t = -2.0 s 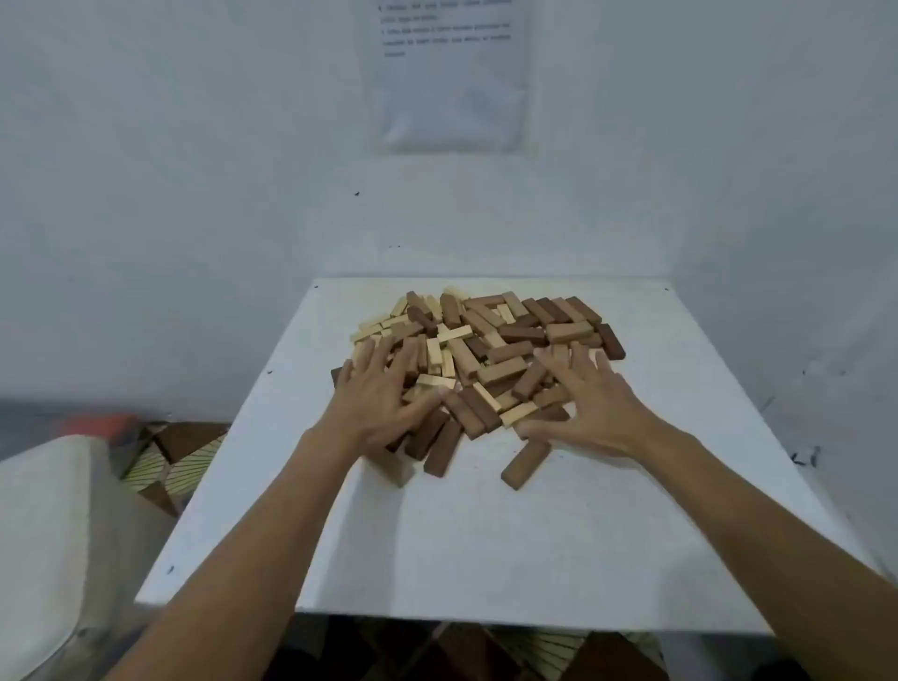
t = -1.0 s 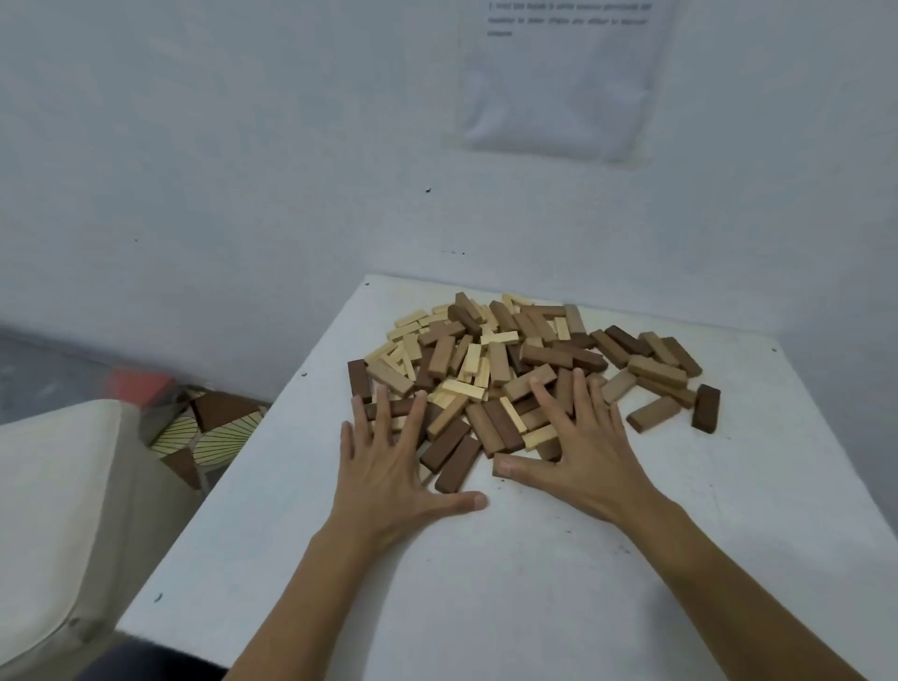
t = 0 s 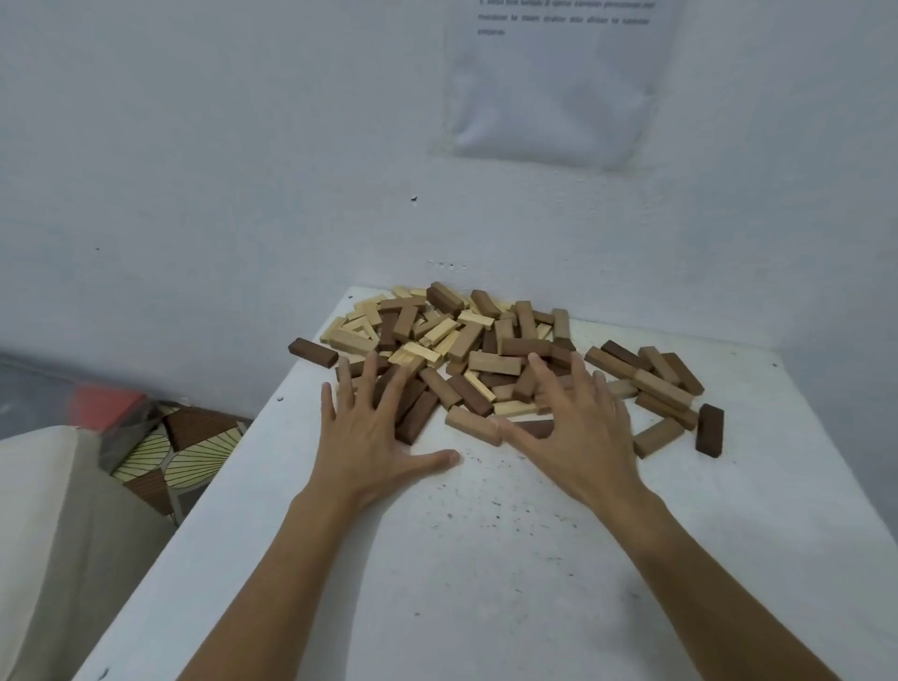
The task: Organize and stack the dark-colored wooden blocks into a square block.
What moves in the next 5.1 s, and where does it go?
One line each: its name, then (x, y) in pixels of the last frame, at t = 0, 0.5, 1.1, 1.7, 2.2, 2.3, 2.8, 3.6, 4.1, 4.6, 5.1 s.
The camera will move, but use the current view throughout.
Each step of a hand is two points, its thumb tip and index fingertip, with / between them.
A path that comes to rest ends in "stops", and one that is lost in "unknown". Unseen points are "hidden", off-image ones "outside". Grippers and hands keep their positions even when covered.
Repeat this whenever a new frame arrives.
three brown wooden blocks: hidden hidden (558, 393) (562, 394) (555, 400) (557, 403) (584, 491) (613, 631) (615, 636) (725, 610) (780, 617)
left hand: (459, 452)/(408, 356) (598, 464)/(534, 354) (579, 424)/(529, 328) (553, 440)/(528, 372) (537, 427)/(539, 373) (538, 429)/(544, 373) (553, 499)/(561, 466) outside/(587, 564) outside/(585, 577) (711, 656)/(693, 545) (771, 666)/(733, 544)
right hand: (496, 420)/(536, 350) (644, 460)/(680, 368) (595, 396)/(609, 325) (583, 430)/(587, 383) (557, 423)/(559, 387) (560, 429)/(563, 405) (579, 523)/(580, 458) outside/(623, 590) outside/(626, 587) (738, 670)/(738, 568) (794, 674)/(792, 571)

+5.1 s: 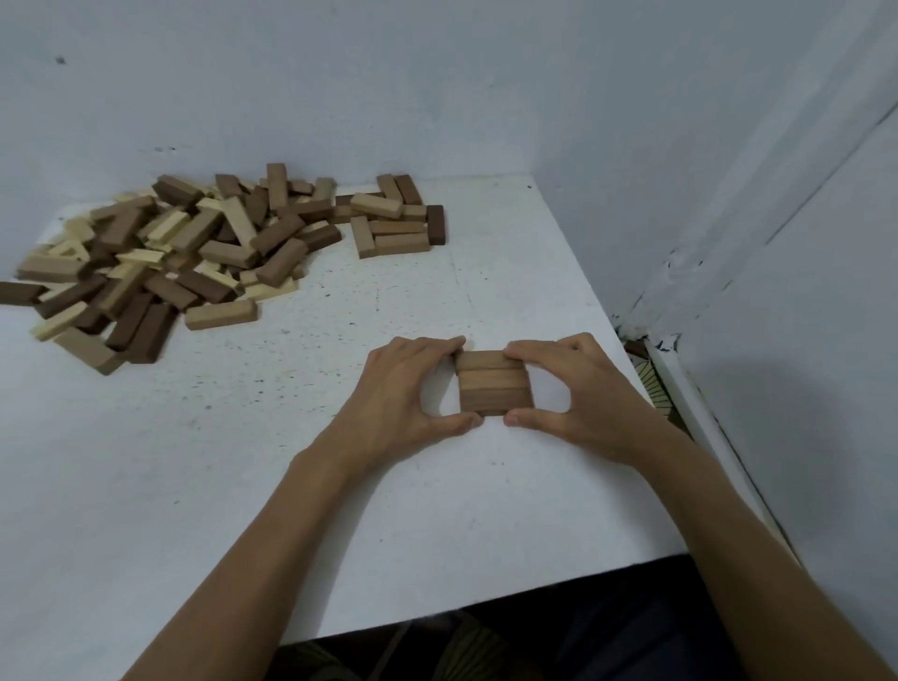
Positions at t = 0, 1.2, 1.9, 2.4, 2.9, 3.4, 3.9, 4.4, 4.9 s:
three tan and brown wooden blocks: (391, 236) (394, 243) (361, 336) (351, 384) (352, 398) (380, 380) (495, 370) stops
left hand: (481, 417)/(463, 340) (371, 261)/(363, 236) (334, 363)/(337, 335) (338, 426)/(321, 367) (336, 444)/(320, 372) (362, 425)/(345, 341) (497, 410)/(478, 332) (494, 417)/(484, 325) (497, 421)/(490, 309)
right hand: (506, 417)/(506, 344) (404, 252)/(416, 246) (341, 362)/(357, 329) (352, 420)/(354, 369) (350, 437)/(343, 387) (380, 421)/(373, 344) (506, 406)/(500, 330) (497, 416)/(493, 338) (494, 425)/(484, 330)

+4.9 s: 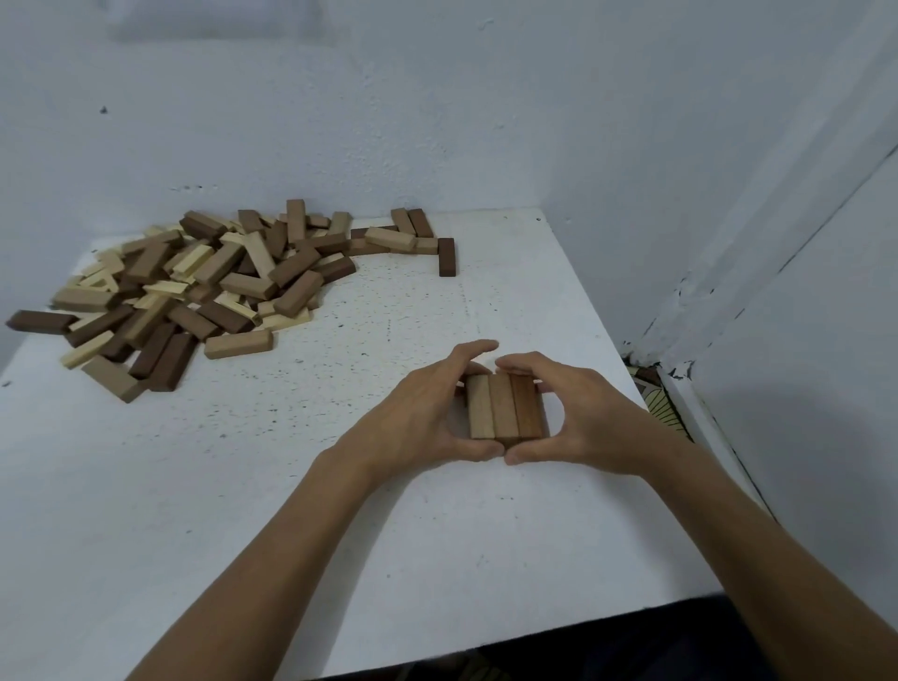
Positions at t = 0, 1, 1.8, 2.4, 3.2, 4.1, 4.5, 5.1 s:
two tan blocks and one dark brown block: (420, 246) (416, 250) (407, 300) (391, 328) (359, 409) (353, 420) (354, 417) (498, 398)
left hand: (505, 456)/(498, 343) (402, 260)/(398, 235) (398, 323)/(395, 281) (390, 356)/(386, 299) (373, 451)/(316, 358) (338, 458)/(325, 388) (339, 457)/(328, 399) (482, 440)/(476, 365)
right hand: (501, 460)/(493, 363) (433, 254)/(423, 245) (434, 326)/(411, 290) (404, 338)/(384, 296) (392, 385)/(344, 342) (365, 445)/(350, 381) (358, 442)/(347, 378) (514, 433)/(504, 350)

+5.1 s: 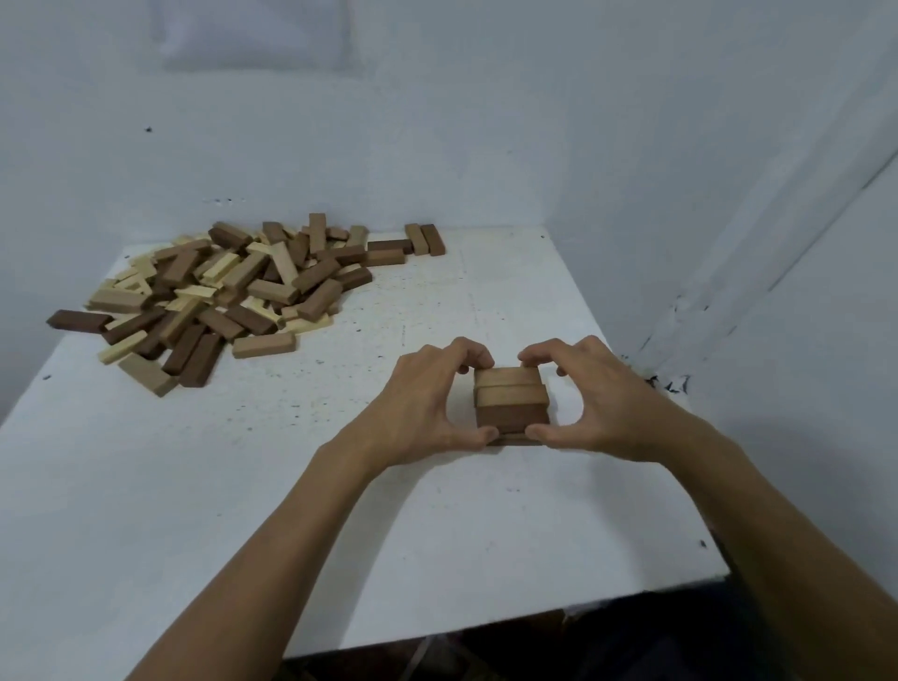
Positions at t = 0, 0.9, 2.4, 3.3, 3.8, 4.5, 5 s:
three medium brown wooden blocks: hidden hidden (315, 379) (315, 389) (323, 385) (330, 409) (331, 426)
left hand: (496, 435)/(491, 367) (465, 417)/(449, 335) (278, 399)/(283, 368) (295, 403)/(295, 356) (298, 412)/(291, 360) (312, 438)/(316, 377) (322, 488)/(299, 393)
right hand: (525, 429)/(517, 354) (489, 401)/(484, 327) (337, 359)/(316, 359) (344, 280)/(327, 274) (333, 359)/(329, 344) (319, 442)/(325, 404) (356, 413)/(348, 390)

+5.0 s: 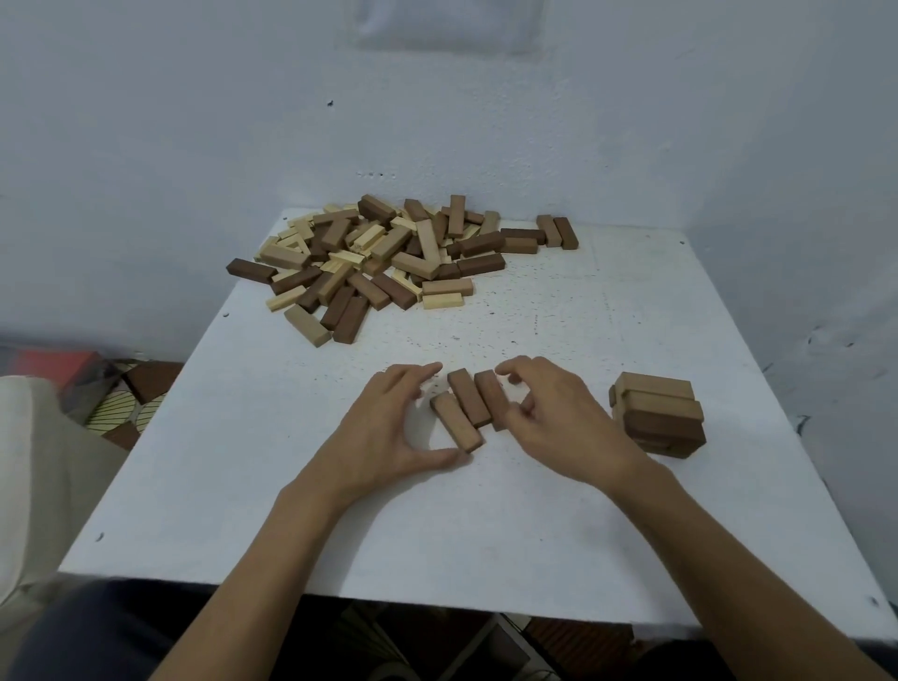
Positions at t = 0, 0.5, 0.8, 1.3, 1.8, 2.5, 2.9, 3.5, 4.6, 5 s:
three medium brown wooden blocks: (470, 400) (477, 400) (477, 413) (522, 405) (669, 397) stops
three brown, tan and dark wooden blocks: (530, 237) (530, 237) (530, 237) (530, 237) (530, 237) (530, 237) (530, 237) (557, 248) (489, 391) (483, 422)
left hand: (467, 456)/(444, 363) (467, 445)/(465, 361) (465, 448)/(469, 368) (513, 438)/(519, 355) (662, 429)/(666, 330) (662, 403)/(640, 313) (540, 268)/(538, 253) (549, 251)/(551, 250) (481, 425)/(480, 346) (467, 457)/(460, 378)
right hand: (501, 392)/(491, 368) (498, 424)/(467, 366) (492, 439)/(469, 380) (528, 438)/(514, 364) (682, 435)/(675, 339) (678, 385)/(673, 312) (591, 255)/(579, 236) (577, 250)/(576, 250) (487, 421)/(495, 383) (496, 452)/(501, 377)

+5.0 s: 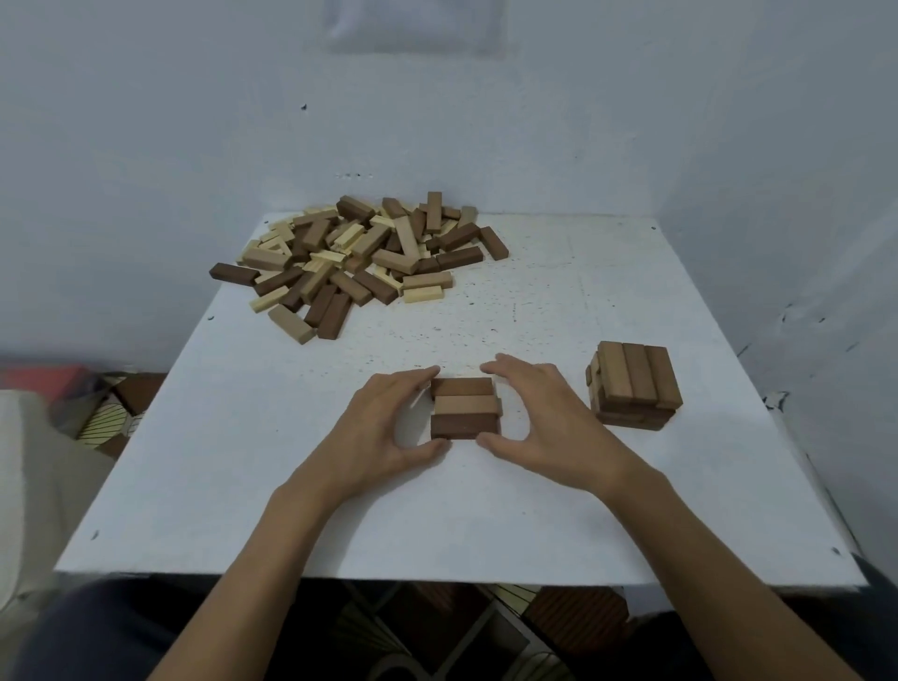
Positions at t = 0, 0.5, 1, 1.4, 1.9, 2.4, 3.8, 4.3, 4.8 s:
three brown, tan and dark wooden blocks: (464, 407) (464, 406) (475, 402) (609, 368) (641, 368) stops
three dark brown wooden blocks: (334, 305) (334, 305) (334, 305) (334, 305) (334, 305) (334, 305) (375, 335) (419, 382) (442, 406)
left hand: (449, 440)/(440, 366) (442, 437)/(439, 378) (455, 439)/(455, 374) (582, 402)/(582, 324) (621, 399)/(624, 321) (587, 391)/(579, 310) (372, 356)/(364, 341) (420, 414)/(414, 378) (430, 435)/(434, 380)
right hand: (477, 434)/(479, 363) (484, 438)/(493, 403) (489, 433)/(496, 388) (627, 406)/(635, 345) (665, 404)/(667, 341) (621, 376)/(622, 293) (399, 355)/(388, 353) (437, 380)/(411, 329) (453, 433)/(442, 371)

